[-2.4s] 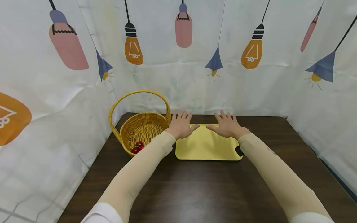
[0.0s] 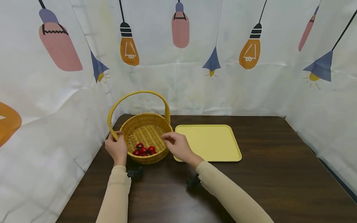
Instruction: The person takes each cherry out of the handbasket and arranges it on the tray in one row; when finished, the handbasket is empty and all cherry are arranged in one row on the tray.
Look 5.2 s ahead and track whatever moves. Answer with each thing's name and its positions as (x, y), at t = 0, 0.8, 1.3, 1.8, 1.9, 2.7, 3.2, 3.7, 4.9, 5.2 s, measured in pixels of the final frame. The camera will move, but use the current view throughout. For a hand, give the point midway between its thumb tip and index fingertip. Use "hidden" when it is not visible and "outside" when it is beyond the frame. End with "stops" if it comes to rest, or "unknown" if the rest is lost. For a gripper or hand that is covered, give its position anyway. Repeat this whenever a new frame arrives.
red cherry: (151, 149) (151, 149) (151, 148) (152, 148) (152, 148) (152, 143) (166, 134) (180, 132) (182, 140) (180, 142)
right hand: (156, 141) (147, 145) (144, 151) (145, 152) (144, 153) (145, 145) (159, 136) (173, 133) (176, 143) (175, 144)

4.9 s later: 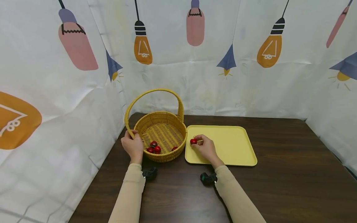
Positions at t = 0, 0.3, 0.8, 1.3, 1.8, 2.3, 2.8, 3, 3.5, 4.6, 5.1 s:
red cherry: (175, 148) (175, 148) (175, 148) (175, 148) (175, 148) hidden hidden hidden hidden (167, 140) (182, 136)
right hand: (188, 144) (186, 144) (187, 143) (183, 136) (170, 139) (160, 144) (166, 149) (166, 149) (160, 152) (156, 144) (174, 137)

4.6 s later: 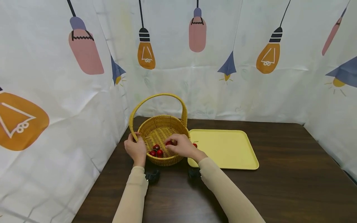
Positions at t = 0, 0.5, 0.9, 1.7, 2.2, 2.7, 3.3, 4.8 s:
red cherry: (170, 143) (184, 139) (197, 136) (213, 141) (207, 144) (205, 146) stops
right hand: (159, 147) (176, 140) (190, 137) (206, 142) (201, 146) (199, 148) (197, 148) (198, 142)

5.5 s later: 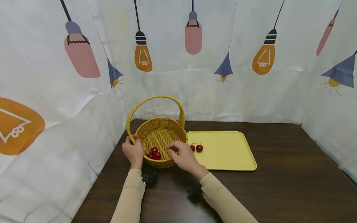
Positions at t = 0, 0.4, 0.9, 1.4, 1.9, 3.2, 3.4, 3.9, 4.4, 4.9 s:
red cherry: (157, 155) (157, 155) (157, 155) (158, 155) (159, 154) (177, 146) (183, 143) (205, 138) (208, 145) (208, 147)
right hand: (161, 151) (153, 153) (148, 156) (151, 158) (152, 157) (170, 148) (177, 145) (198, 140) (203, 145) (203, 148)

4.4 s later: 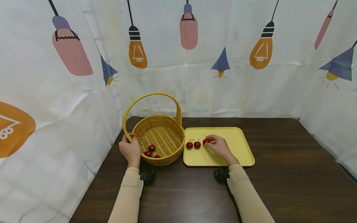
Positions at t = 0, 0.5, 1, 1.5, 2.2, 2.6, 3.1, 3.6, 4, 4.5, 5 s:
right hand: (201, 142) (201, 144) (199, 145) (200, 145) (200, 143) (202, 136) (177, 143) (160, 151) (147, 152) (143, 156) (143, 158)

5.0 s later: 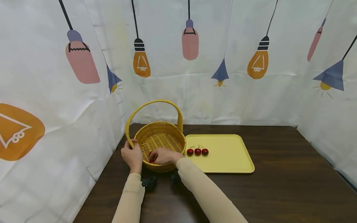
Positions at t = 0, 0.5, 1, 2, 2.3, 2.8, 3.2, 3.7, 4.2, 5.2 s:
red cherry: (152, 160) (154, 159) (161, 154) (191, 146) (204, 142) (213, 145) (215, 148) (214, 151) stops
right hand: (145, 164) (146, 163) (150, 154) (184, 147) (196, 143) (207, 145) (209, 148) (208, 152) stops

